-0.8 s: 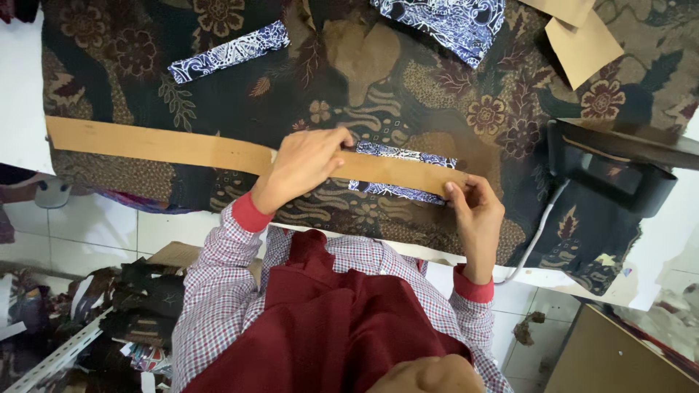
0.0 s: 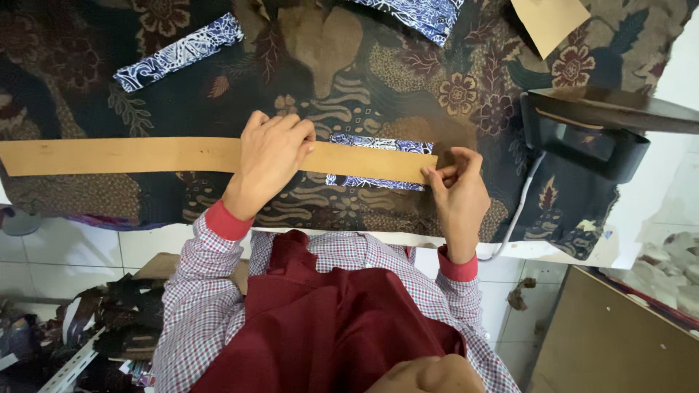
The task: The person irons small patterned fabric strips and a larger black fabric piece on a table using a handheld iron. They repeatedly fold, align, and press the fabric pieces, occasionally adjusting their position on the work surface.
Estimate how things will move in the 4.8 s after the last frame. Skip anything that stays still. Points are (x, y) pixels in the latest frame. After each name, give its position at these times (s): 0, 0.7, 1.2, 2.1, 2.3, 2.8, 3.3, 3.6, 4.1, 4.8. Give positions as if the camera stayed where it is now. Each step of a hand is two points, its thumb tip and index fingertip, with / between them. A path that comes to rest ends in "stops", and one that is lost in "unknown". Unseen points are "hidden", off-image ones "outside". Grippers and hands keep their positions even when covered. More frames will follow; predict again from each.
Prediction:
handheld clothes iron: (595, 131) (595, 131) (595, 131) (595, 131) (595, 131) (595, 131) (595, 131) (591, 129) (428, 181) (374, 138)
left hand: (313, 145)/(307, 142) (312, 148)/(306, 143) (362, 191)/(373, 179) (374, 176)/(378, 169) (375, 162)/(386, 146) (377, 170)/(394, 150) (378, 172)/(393, 152) (375, 171)/(392, 151) (375, 171)/(382, 157) (336, 176)/(329, 170)
right hand: (427, 169)/(457, 152) (424, 169)/(454, 157) (422, 177)/(416, 164) (415, 182)/(419, 175) (416, 180)/(422, 168) (414, 179)/(417, 152) (473, 169)/(495, 166) (588, 153)/(619, 145) (424, 180)/(460, 187) (368, 155)/(392, 143)

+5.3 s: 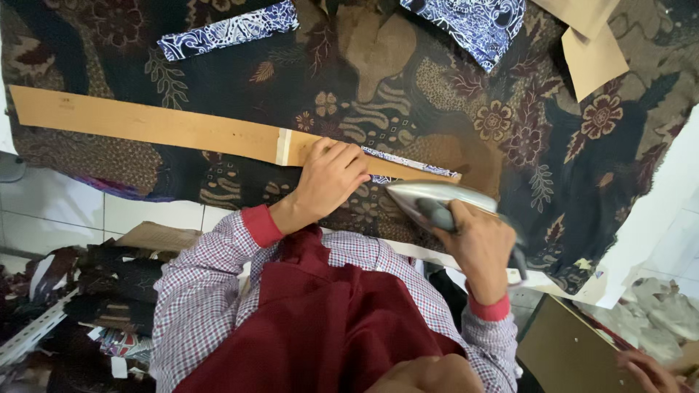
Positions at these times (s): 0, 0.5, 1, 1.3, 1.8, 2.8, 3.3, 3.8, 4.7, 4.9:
long tan cardboard strip: (250, 141) (260, 141) (258, 142) (257, 145) (247, 127) (227, 120) stops
blue and white patterned fabric strip: (406, 166) (416, 179) (416, 179) (416, 179) (419, 186) (415, 187) stops
handheld clothes iron: (446, 211) (428, 204) (615, 177) (614, 172) (614, 172) (614, 172) (614, 172) (614, 172) (614, 172) (609, 176)
left hand: (367, 177)/(363, 170) (350, 162)/(358, 141) (355, 168)/(360, 143) (357, 166)/(360, 148) (309, 117)/(308, 108) (378, 201)/(380, 191) (377, 192)/(381, 185) (379, 180)/(382, 176) (396, 201)/(420, 188) (397, 200)/(420, 187)
right hand: (432, 226)/(450, 213) (414, 214)/(431, 204) (588, 198)/(594, 194) (464, 208)/(478, 200) (445, 205)/(454, 195) (433, 210)/(437, 200) (438, 205)/(440, 195) (439, 197)/(448, 200) (479, 197)/(496, 200) (560, 194)/(591, 199)

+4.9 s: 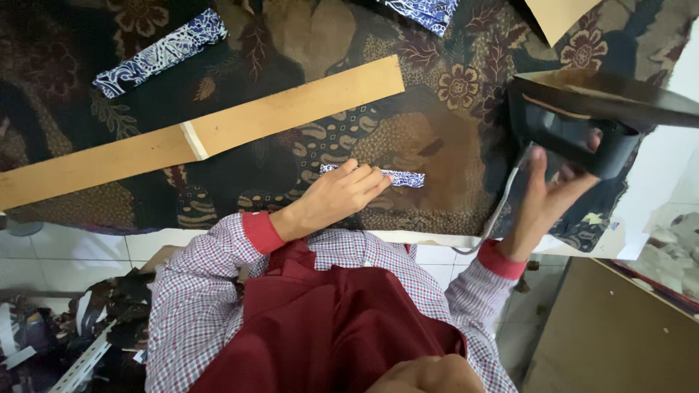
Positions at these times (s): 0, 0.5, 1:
handheld clothes iron: (582, 120) (462, 191) (428, 192)
left hand: (370, 189)/(389, 172) (364, 188)/(385, 173) (335, 178)/(328, 166)
right hand: (537, 150)/(575, 148) (466, 204)/(487, 193) (421, 207)/(440, 196)

